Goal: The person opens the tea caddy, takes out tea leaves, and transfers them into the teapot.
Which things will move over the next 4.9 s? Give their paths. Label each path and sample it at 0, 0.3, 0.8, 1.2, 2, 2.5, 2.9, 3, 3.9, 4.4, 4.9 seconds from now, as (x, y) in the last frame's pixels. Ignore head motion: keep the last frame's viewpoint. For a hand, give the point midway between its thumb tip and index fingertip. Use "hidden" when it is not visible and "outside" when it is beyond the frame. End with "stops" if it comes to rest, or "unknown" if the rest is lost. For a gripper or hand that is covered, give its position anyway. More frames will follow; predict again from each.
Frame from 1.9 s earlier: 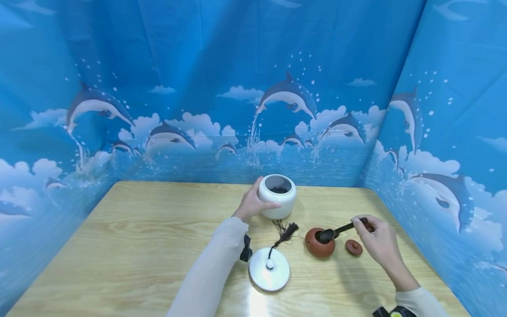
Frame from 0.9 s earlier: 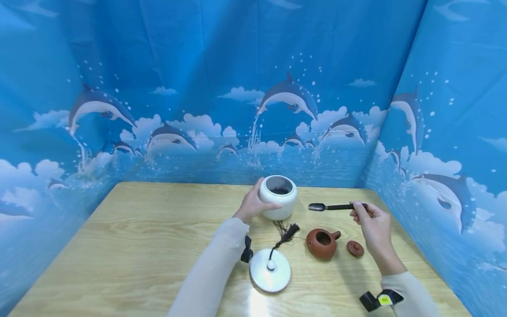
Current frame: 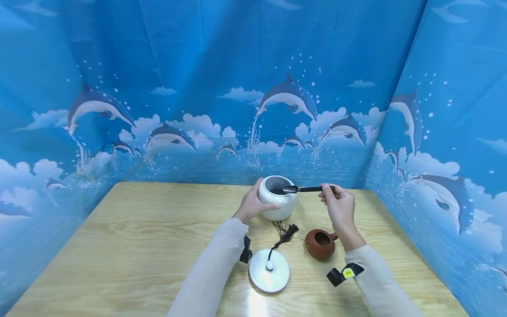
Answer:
black tea scoop: (308, 189) (300, 185) (291, 184) (289, 186) (289, 188) (289, 189) (290, 189) (291, 188) (294, 187) (299, 184) (309, 186)
right hand: (322, 184) (311, 180) (297, 178) (287, 184) (289, 188) (290, 187) (293, 186) (295, 185) (306, 183) (313, 180) (324, 182)

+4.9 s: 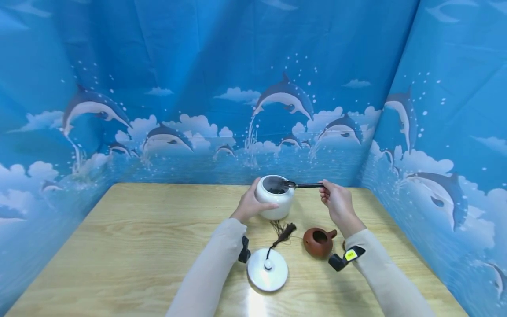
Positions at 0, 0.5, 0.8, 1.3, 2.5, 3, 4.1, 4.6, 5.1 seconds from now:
black tea scoop: (307, 185) (321, 196) (330, 208) (335, 228) (342, 236) (338, 226) (340, 229) (342, 229) (340, 215)
right hand: (321, 181) (338, 192) (347, 203) (353, 223) (360, 230) (346, 217) (351, 223) (356, 220) (358, 208)

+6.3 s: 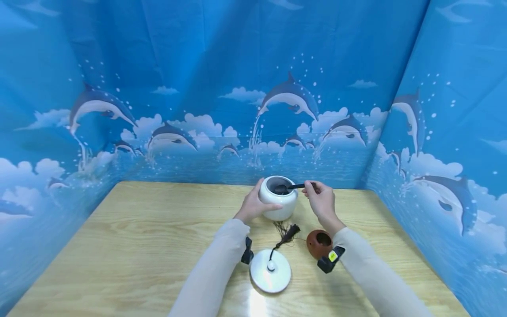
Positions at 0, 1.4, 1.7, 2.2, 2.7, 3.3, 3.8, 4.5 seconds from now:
black tea scoop: (295, 187) (291, 190) (293, 189) (295, 189) (295, 187) (303, 184) (317, 187) (340, 211)
right hand: (305, 181) (294, 187) (297, 186) (303, 185) (308, 183) (317, 180) (335, 183) (362, 207)

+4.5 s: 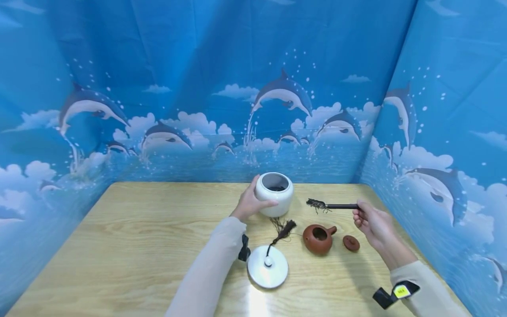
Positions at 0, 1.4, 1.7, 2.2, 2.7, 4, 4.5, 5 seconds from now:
black tea scoop: (335, 206) (342, 224) (332, 221) (331, 220) (334, 218) (351, 219) (351, 224) (349, 223)
right hand: (356, 201) (354, 212) (338, 212) (333, 213) (340, 208) (365, 220) (364, 229) (363, 230)

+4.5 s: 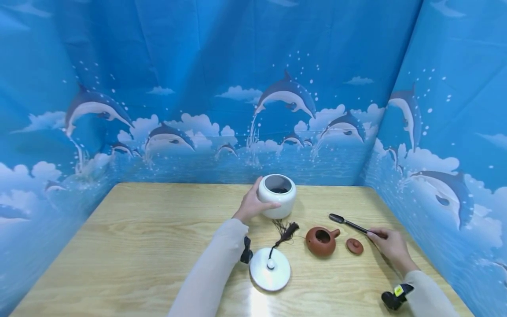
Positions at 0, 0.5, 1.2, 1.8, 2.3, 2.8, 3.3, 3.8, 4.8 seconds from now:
small brown clay teapot lid: (355, 247) (355, 247) (355, 247) (355, 247) (355, 247) (354, 246) (354, 246) (355, 239) (326, 233)
right hand: (368, 232) (367, 233) (367, 232) (361, 231) (352, 240) (353, 243) (352, 243) (352, 237) (323, 230)

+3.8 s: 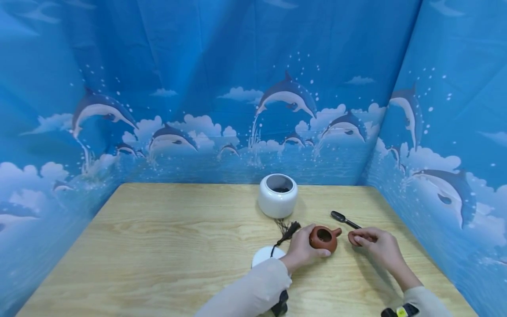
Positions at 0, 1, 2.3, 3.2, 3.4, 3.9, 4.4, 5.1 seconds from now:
small brown clay teapot lid: (356, 238) (327, 232) stops
left hand: (323, 238) (324, 240) (321, 237) (279, 200) (270, 195) (269, 191) stops
right hand: (353, 236) (324, 229) (322, 232) (303, 237) (292, 243) (272, 262) stops

